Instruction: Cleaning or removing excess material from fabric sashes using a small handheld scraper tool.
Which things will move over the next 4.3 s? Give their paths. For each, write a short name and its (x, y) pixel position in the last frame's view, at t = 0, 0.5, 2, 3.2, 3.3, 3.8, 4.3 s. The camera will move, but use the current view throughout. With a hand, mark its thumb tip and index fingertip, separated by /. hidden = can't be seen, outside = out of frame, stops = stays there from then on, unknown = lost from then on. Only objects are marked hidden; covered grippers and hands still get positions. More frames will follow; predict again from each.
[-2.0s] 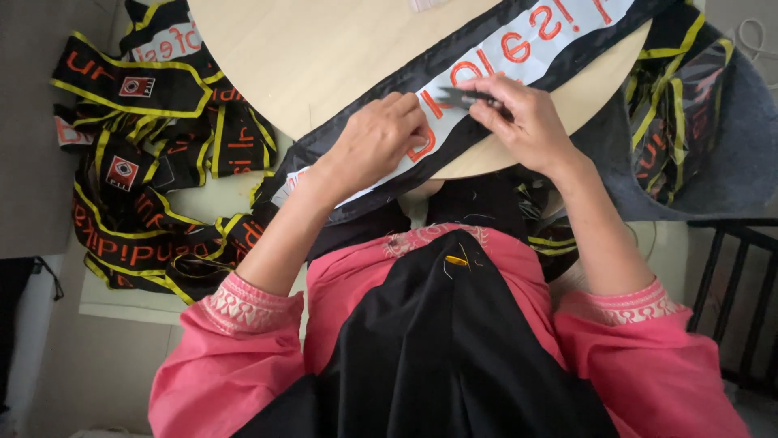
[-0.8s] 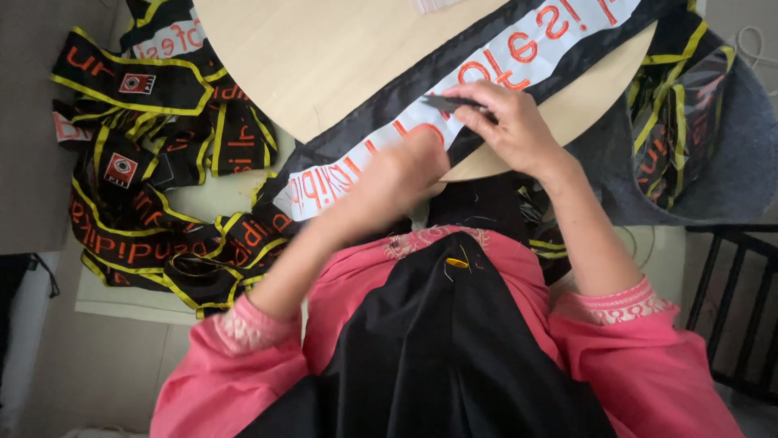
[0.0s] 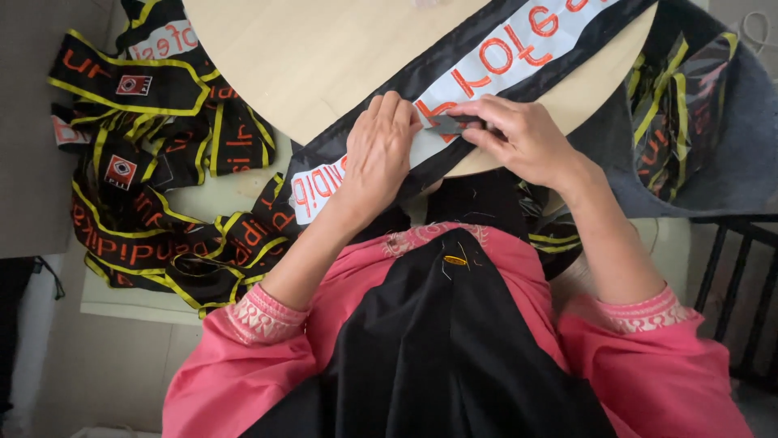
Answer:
small black thread snips: (457, 124) (452, 121) (492, 60) (492, 67) (492, 66) (491, 68) (482, 65)
left hand: (418, 122)/(409, 126) (415, 116)/(406, 119) (428, 158)/(417, 133) (414, 82)/(417, 83) (426, 90)/(425, 87) (397, 49)/(394, 59) (400, 17)/(397, 29)
right hand: (461, 131)/(449, 113) (456, 128)/(441, 114) (489, 72)/(480, 50) (486, 75)/(476, 51) (485, 75)/(475, 51) (485, 77)/(476, 54) (479, 74)/(469, 51)

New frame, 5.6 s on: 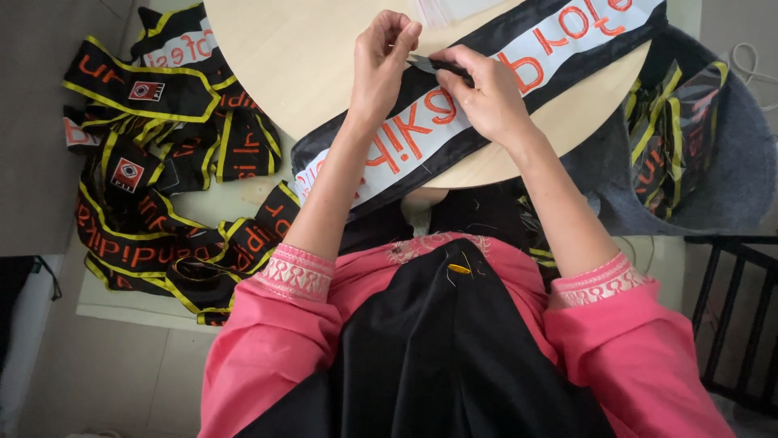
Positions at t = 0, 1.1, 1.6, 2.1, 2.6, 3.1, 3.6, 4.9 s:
black sash with white backing and orange lettering: (468, 92) (483, 96) (482, 92) (484, 91) (484, 91) (488, 90) (493, 89) (499, 89)
small black thread snips: (438, 68) (553, 40) (540, 68) (499, 115) (503, 107) (497, 105) (498, 104) (501, 114)
left hand: (415, 25)/(414, 38) (456, 138)/(457, 116) (453, 90)/(450, 101) (451, 88)/(448, 100) (448, 88)/(445, 103) (459, 118)/(459, 105) (470, 119)/(457, 108) (463, 120)/(456, 115)
right hand: (439, 73)/(432, 58) (547, 48)/(540, 27) (531, 71)/(522, 48) (500, 123)/(486, 101) (506, 116)/(495, 96) (505, 117)/(498, 97) (505, 115)/(497, 92) (502, 123)/(495, 100)

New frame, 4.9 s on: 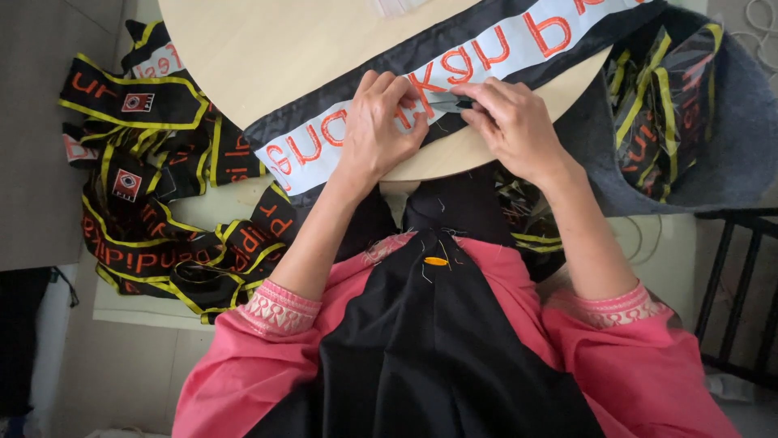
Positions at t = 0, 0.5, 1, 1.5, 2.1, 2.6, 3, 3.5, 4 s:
small black thread snips: (459, 103) (456, 100) (449, 92) (456, 93) (453, 87) (446, 91) (501, 53) (480, 77) (468, 81)
left hand: (420, 112)/(411, 108) (424, 112)/(407, 107) (431, 102)/(416, 108) (413, 82)/(411, 91) (411, 77)/(415, 81) (409, 75)/(412, 79) (460, 173)/(428, 182) (442, 78)/(433, 83) (430, 77)/(431, 86)
right hand: (462, 112)/(451, 90) (460, 113)/(449, 88) (453, 99)/(443, 75) (464, 106)/(453, 79) (453, 98)/(447, 70) (450, 101)/(444, 77) (498, 68)/(495, 43) (486, 90)/(481, 66) (473, 90)/(466, 69)

